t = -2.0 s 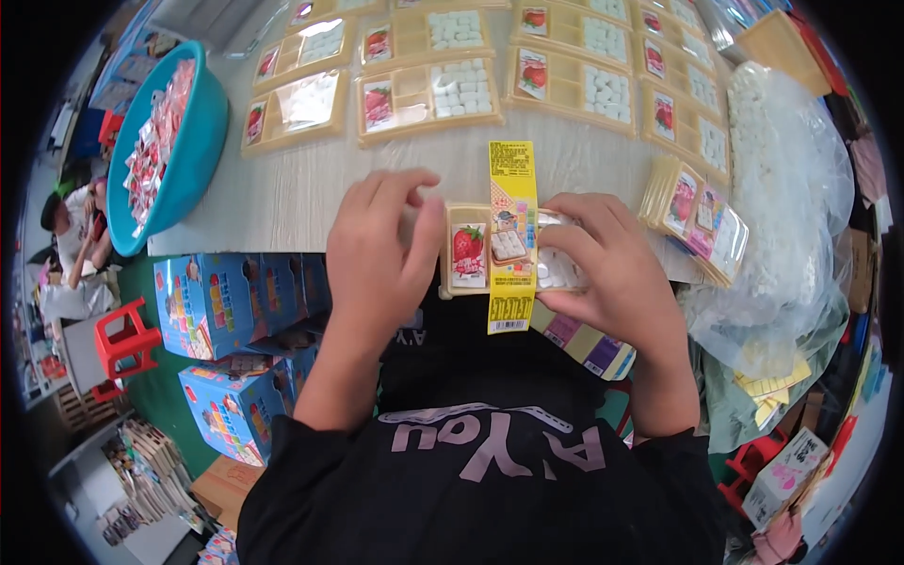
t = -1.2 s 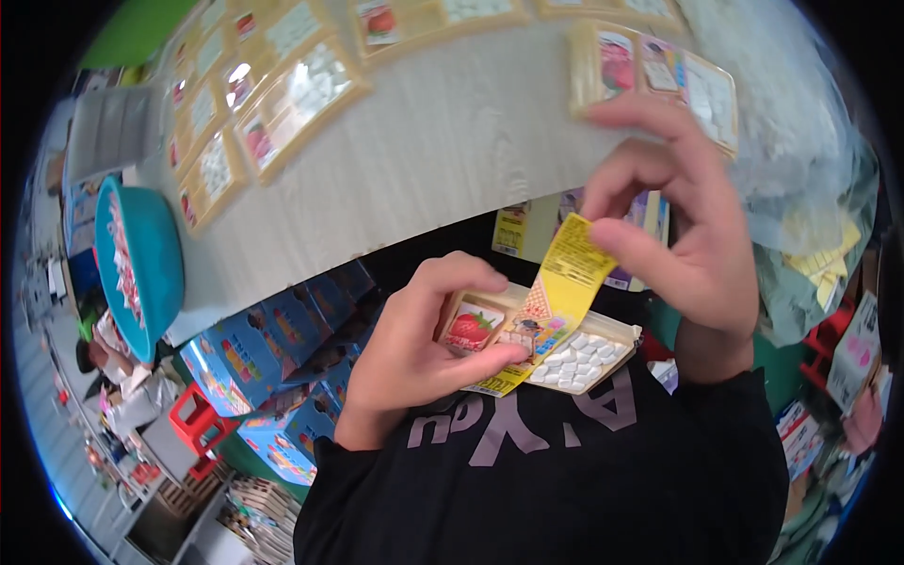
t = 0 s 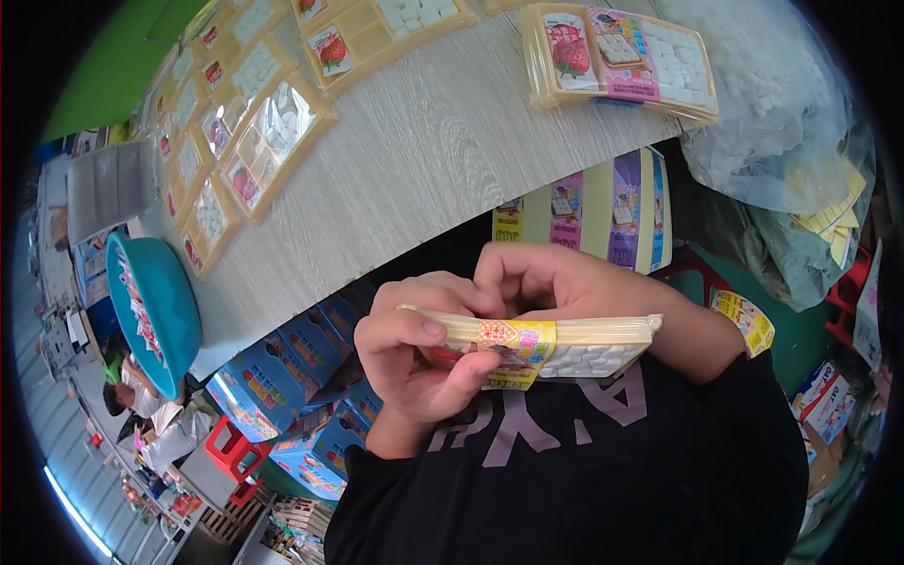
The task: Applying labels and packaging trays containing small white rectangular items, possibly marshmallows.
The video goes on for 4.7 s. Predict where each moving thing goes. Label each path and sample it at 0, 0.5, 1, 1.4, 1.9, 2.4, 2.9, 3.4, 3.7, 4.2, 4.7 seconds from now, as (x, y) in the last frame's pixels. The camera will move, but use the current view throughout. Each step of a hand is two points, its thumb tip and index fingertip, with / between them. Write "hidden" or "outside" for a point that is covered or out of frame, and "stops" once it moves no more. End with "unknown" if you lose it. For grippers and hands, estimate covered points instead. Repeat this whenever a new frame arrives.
marshmallow tray with strawberry packet: (534, 343) (447, 280) (469, 287) (489, 302) (502, 290) (609, 182) (621, 52) (604, 59) (607, 62) (657, 57) (640, 57)
yellow label strip: (517, 349) (408, 316) (421, 310) (452, 312) (480, 295) (640, 185) (632, 51) (615, 58) (612, 62) (664, 59) (647, 58)
left hand: (513, 355)/(433, 323) (360, 319)/(310, 283) (373, 308)/(318, 245) (423, 295)/(383, 230) (447, 286)/(406, 223) (461, 303)/(402, 184) (421, 292)/(416, 248) (418, 266)/(431, 246) (425, 258)/(438, 240) (435, 260)/(449, 239) (322, 218)/(292, 186)
right hand: (500, 343)/(487, 320) (502, 381)/(478, 328) (486, 330)/(466, 282) (495, 348)/(474, 293) (645, 313)/(649, 260) (667, 241)/(655, 159) (659, 106)/(629, 2) (644, 105)/outside (642, 112)/(599, 7) (672, 116)/(656, 8) (664, 112)/outside

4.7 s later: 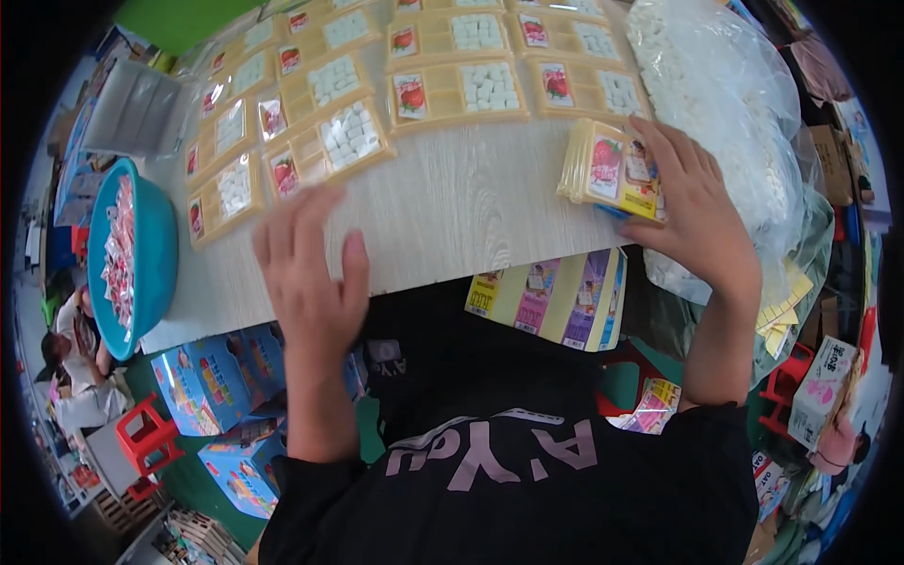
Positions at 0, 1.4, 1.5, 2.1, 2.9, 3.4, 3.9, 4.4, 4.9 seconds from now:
marshmallow tray with strawberry packet: (328, 148) (328, 148) (328, 148) (328, 148) (328, 148) (328, 148) (352, 196) (387, 206) (387, 206)
blue label strip: (614, 299) (614, 299) (614, 299) (612, 297) (624, 297) (742, 323) (572, 409) (369, 250) (363, 214)
left hand: (354, 231)/(341, 193) (565, 336)/(596, 303) (565, 336)/(596, 304) (562, 336)/(595, 302) (562, 337)/(593, 302) (566, 343)/(592, 309) (321, 229)/(310, 197) (277, 242)/(302, 203) (314, 191)/(305, 199)
right hand: (641, 219)/(641, 121) (594, 355)/(602, 335) (593, 355)/(602, 335) (598, 352)/(603, 335) (649, 328)/(651, 325) (761, 368)/(764, 358) (687, 415)/(691, 402) (486, 318)/(481, 303) (469, 279)/(448, 266)

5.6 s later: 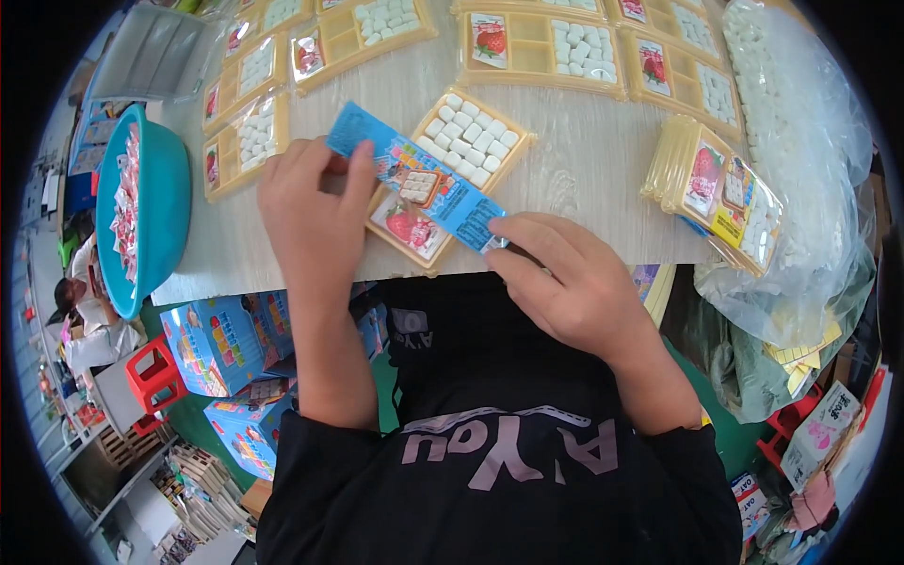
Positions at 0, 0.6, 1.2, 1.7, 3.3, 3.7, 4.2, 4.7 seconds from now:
marshmallow tray with strawberry packet: (445, 177) (468, 239) (466, 251) (471, 304) (504, 308) (505, 298) (538, 378) (600, 328)
blue label strip: (420, 181) (460, 223) (462, 237) (465, 276) (456, 315) (456, 299) (494, 363) (597, 324)
left hand: (366, 149)/(340, 171) (419, 168)/(386, 156) (383, 266)/(354, 226) (462, 327)/(396, 213) (431, 336)/(371, 253) (433, 322)/(372, 232) (481, 358)/(471, 264) (579, 321)/(549, 186)
right hand: (520, 276)/(502, 258) (536, 278)/(520, 247) (524, 286)/(501, 235) (532, 342)/(528, 278) (498, 378)/(479, 341) (503, 358)/(487, 302) (576, 336)/(590, 326) (620, 381)/(640, 318)

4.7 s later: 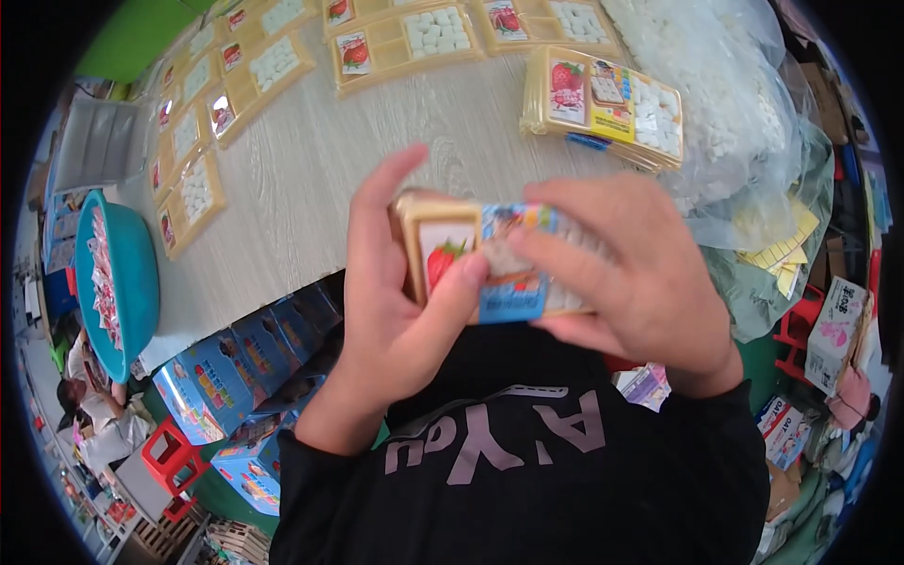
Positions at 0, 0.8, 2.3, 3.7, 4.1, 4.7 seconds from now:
marshmallow tray with strawberry packet: (508, 261) (608, 92) (621, 96) stops
blue label strip: (513, 263) (611, 90) stops
large clear plastic bag of marshmallows: (713, 99) (713, 99) (694, 83) (790, 140) (763, 108) (703, 28)
left hand: (475, 256)/(413, 150) (542, 133)/(517, 61) (506, 137)/(478, 70) unknown
right hand: (555, 310)/(529, 231) (619, 151)/(611, 43) (829, 191)/(833, 180) unknown

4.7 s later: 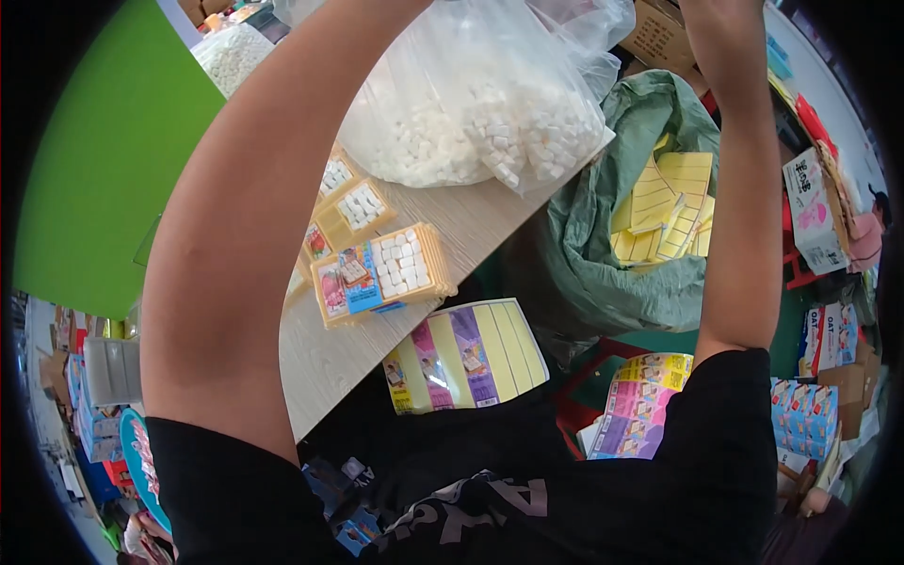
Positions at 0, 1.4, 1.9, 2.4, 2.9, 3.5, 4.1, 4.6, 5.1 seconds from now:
large clear plastic bag of marshmallows: (466, 106) (449, 104) (473, 107) (484, 121) (466, 114) (472, 131) (511, 124) (523, 123) (519, 125)
left hand: outside outside (404, 29)/outside (474, 134)/(464, 79) (521, 155)/(553, 137) (417, 169)/(383, 108) (468, 144)/(455, 84) (452, 134)/(444, 88) (444, 131)/(437, 83)

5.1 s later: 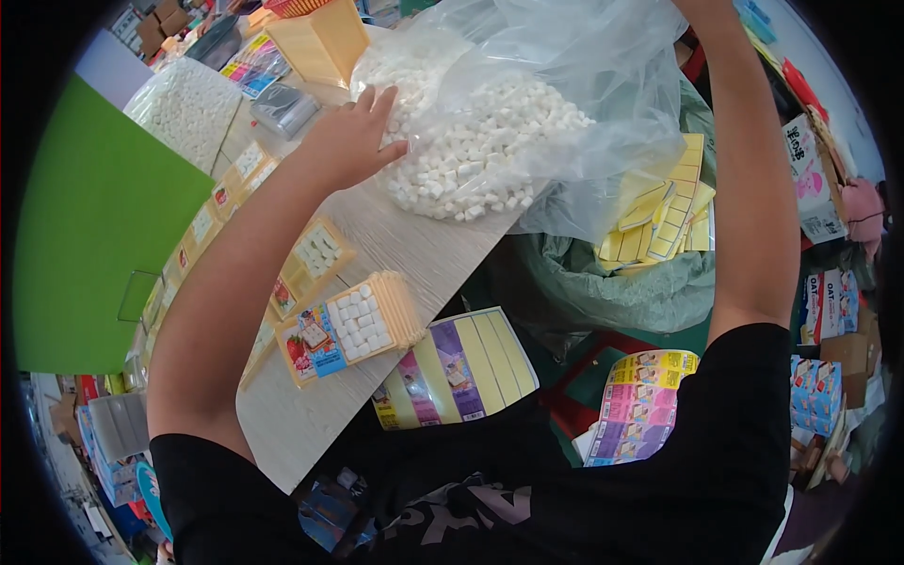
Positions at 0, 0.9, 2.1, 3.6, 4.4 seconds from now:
large clear plastic bag of marshmallows: (487, 124) (471, 121) (476, 131) (495, 149) (476, 134)
left hand: (404, 143)/(390, 88) (421, 144)/(421, 93) (423, 155)/(415, 127) (488, 183)/(498, 150) (518, 188)/(515, 154)

